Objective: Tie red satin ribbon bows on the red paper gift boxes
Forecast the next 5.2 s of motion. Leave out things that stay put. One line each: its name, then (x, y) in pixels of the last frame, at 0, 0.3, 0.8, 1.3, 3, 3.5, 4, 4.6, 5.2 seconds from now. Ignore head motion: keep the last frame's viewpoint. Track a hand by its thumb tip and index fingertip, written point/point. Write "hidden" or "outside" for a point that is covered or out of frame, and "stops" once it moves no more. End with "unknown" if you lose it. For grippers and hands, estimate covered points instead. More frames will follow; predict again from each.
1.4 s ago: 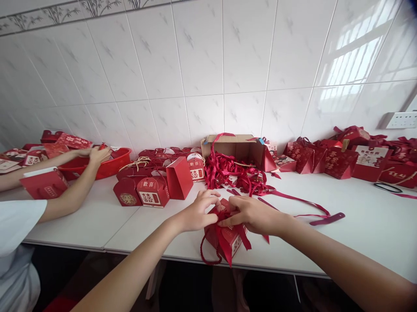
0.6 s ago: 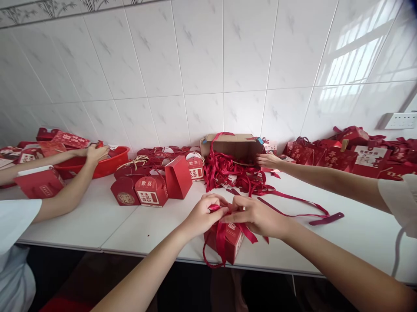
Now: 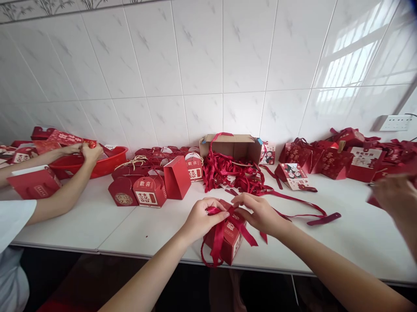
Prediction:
red gift box with satin bow and cord handle: (225, 237) (225, 235) (226, 236) (226, 237) (227, 236) (227, 232) (335, 199) (329, 182) (329, 182)
left hand: (230, 213)/(226, 213) (231, 216)/(227, 216) (229, 217)/(215, 223) (226, 212)/(225, 213) (214, 199)/(218, 204) (198, 223)/(196, 213) (198, 221)/(196, 213) (198, 224)/(197, 214) (196, 224)/(196, 214)
right hand: (237, 209)/(233, 207) (241, 208)/(240, 207) (245, 206)/(248, 210) (245, 206)/(237, 206) (250, 198)/(243, 208) (226, 261)/(247, 213) (311, 217)/(341, 210) (284, 254)/(280, 240) (281, 169)/(278, 170)

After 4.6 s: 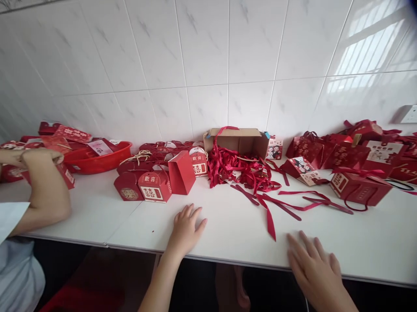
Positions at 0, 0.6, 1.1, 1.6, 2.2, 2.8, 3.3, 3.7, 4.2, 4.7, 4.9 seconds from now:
small red gift box with cartoon couple flap: (302, 170) (299, 168) (302, 153) (288, 145) (287, 152) stops
plain red folded gift box: (182, 172) (182, 172) (182, 172) (182, 172) (182, 172) (182, 172) (182, 172) (186, 173) (207, 190) (207, 193) (209, 194)
loose red satin ribbon: hidden hidden hidden hidden (270, 169) (264, 156) (275, 160) (278, 174) (279, 180) stops
left hand: (204, 219)/(202, 209) (202, 219)/(201, 209) (202, 220)/(201, 209) (201, 220)/(201, 208) (201, 220)/(201, 208) (199, 214)/(196, 202) (180, 168)/(174, 169) (188, 171)/(180, 162) (197, 168)/(182, 165) (198, 175)/(180, 169) (199, 175)/(185, 168)
right hand: (293, 251)/(288, 237) (289, 163)/(285, 164) (300, 158)/(298, 159) (296, 151)/(293, 155) (269, 172)/(272, 173) (265, 145)/(261, 143) (278, 130)/(273, 127) (278, 145)/(276, 143) (227, 159)/(225, 139) (217, 171)/(212, 169) (217, 170)/(213, 169)

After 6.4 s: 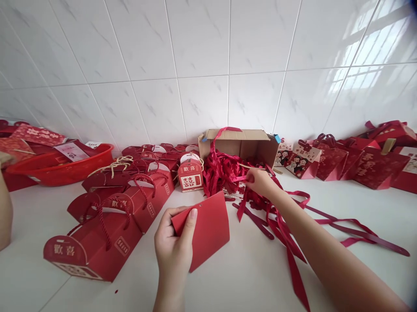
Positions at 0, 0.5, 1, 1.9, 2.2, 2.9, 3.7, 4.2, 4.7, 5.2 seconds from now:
plain red folded gift box: (206, 229) (207, 230) (206, 229) (205, 245) (209, 242) (210, 243) (211, 243) (210, 240) stops
white folded card with cartoon couple print: (233, 186) (233, 186) (238, 187) (212, 222) (204, 227) (204, 226) (206, 224) (211, 222) stops
left hand: (197, 209)/(190, 215) (197, 208)/(190, 215) (197, 208)/(190, 215) (183, 212)/(191, 213) (189, 215)/(178, 211) (196, 213)/(192, 210) (199, 213)/(194, 212) (206, 213)/(195, 209) stops
right hand: (248, 188)/(249, 183) (240, 180)/(250, 187) (247, 173)/(250, 178) (228, 203)/(229, 199) (214, 208)/(214, 205) (215, 209)/(206, 204) (216, 207)/(208, 207) (218, 202)/(208, 197) (274, 188)/(283, 191) (279, 190)/(270, 188)

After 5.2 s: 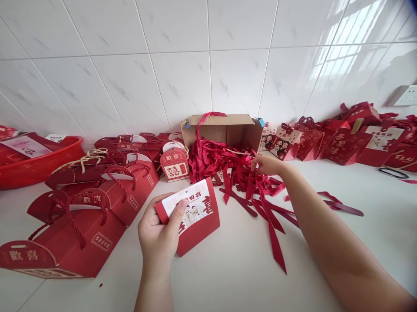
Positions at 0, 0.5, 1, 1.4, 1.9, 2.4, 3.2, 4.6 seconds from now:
plain red folded gift box: (195, 223) (194, 224) (228, 264) (223, 254) (195, 234) stops
white folded card with cartoon couple print: (192, 207) (190, 209) (228, 264) (224, 252) (194, 214) (196, 218) stops
dark red handle strap with stud: hidden (254, 161) (235, 223) (219, 220) (209, 171) (199, 205) (202, 198) (202, 197)
left hand: (188, 198)/(176, 198) (188, 200)/(178, 201) (211, 257)/(209, 256) (209, 246)/(207, 241) (190, 206)/(185, 205) (195, 207)/(186, 204) stops
right hand: (262, 173)/(253, 172) (249, 162)/(251, 160) (228, 228)/(229, 215) (215, 222)/(218, 206) (215, 174)/(219, 171) (201, 202)/(196, 208) (200, 206)/(201, 205) (199, 201)/(198, 198)

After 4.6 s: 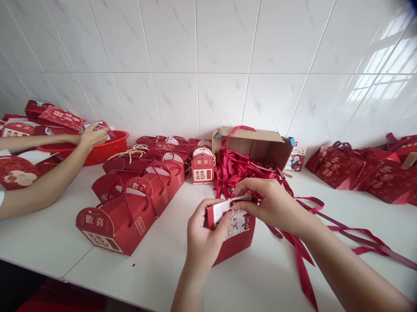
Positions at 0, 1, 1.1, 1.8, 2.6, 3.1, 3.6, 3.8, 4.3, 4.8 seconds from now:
plain red folded gift box: (233, 236) (227, 223) (225, 221) (231, 216) (232, 221) stops
white folded card with cartoon couple print: (234, 218) (224, 218) (221, 217) (229, 217) (233, 225) stops
dark red handle strap with stud: (240, 201) (242, 210) (239, 206) (254, 189) (253, 210) (251, 214) stops
left hand: (234, 211)/(226, 206) (225, 217)/(218, 220) (223, 213)/(216, 217) (232, 218)/(227, 216) (242, 225)/(234, 227) (239, 227)/(232, 222) (240, 228)/(232, 221) (242, 228)/(231, 216) stops
right hand: (237, 205)/(237, 201) (257, 200)/(248, 197) (257, 206)/(243, 195) (257, 183)/(258, 179) (255, 211)/(240, 215) (248, 212)/(240, 222) stops

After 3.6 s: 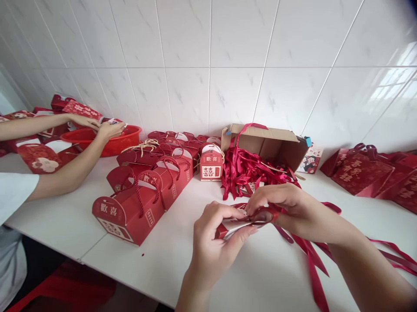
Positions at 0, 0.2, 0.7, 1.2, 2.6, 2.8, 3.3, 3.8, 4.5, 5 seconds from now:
plain red folded gift box: (241, 224) (241, 223) (241, 224) (243, 223) (245, 226) (244, 227) (242, 221) (241, 222) (258, 239) (250, 243)
white folded card with cartoon couple print: (238, 226) (238, 225) (239, 225) (240, 225) (243, 228) (242, 230) (242, 222) (239, 223) (255, 229) (250, 232)
dark red handle strap with stud: (262, 216) (262, 215) (264, 215) (262, 214) (267, 217) (270, 220) (263, 212) (263, 214) (262, 205) (255, 201)
left hand: (251, 228)/(243, 220) (253, 229)/(241, 215) (252, 229)/(239, 216) (251, 228)/(240, 216) (252, 228)/(246, 223) (253, 228)/(249, 226) (246, 224)/(244, 223) (245, 223)/(246, 223) (256, 213)/(226, 192) (240, 206)/(232, 200)
right hand: (260, 214)/(251, 222) (259, 214)/(249, 223) (260, 213)/(251, 224) (260, 212)/(251, 221) (263, 216)/(254, 228) (265, 220)/(261, 233) (259, 229)/(247, 219) (255, 236)/(248, 223) (258, 218)/(265, 222) (246, 221)/(249, 215)

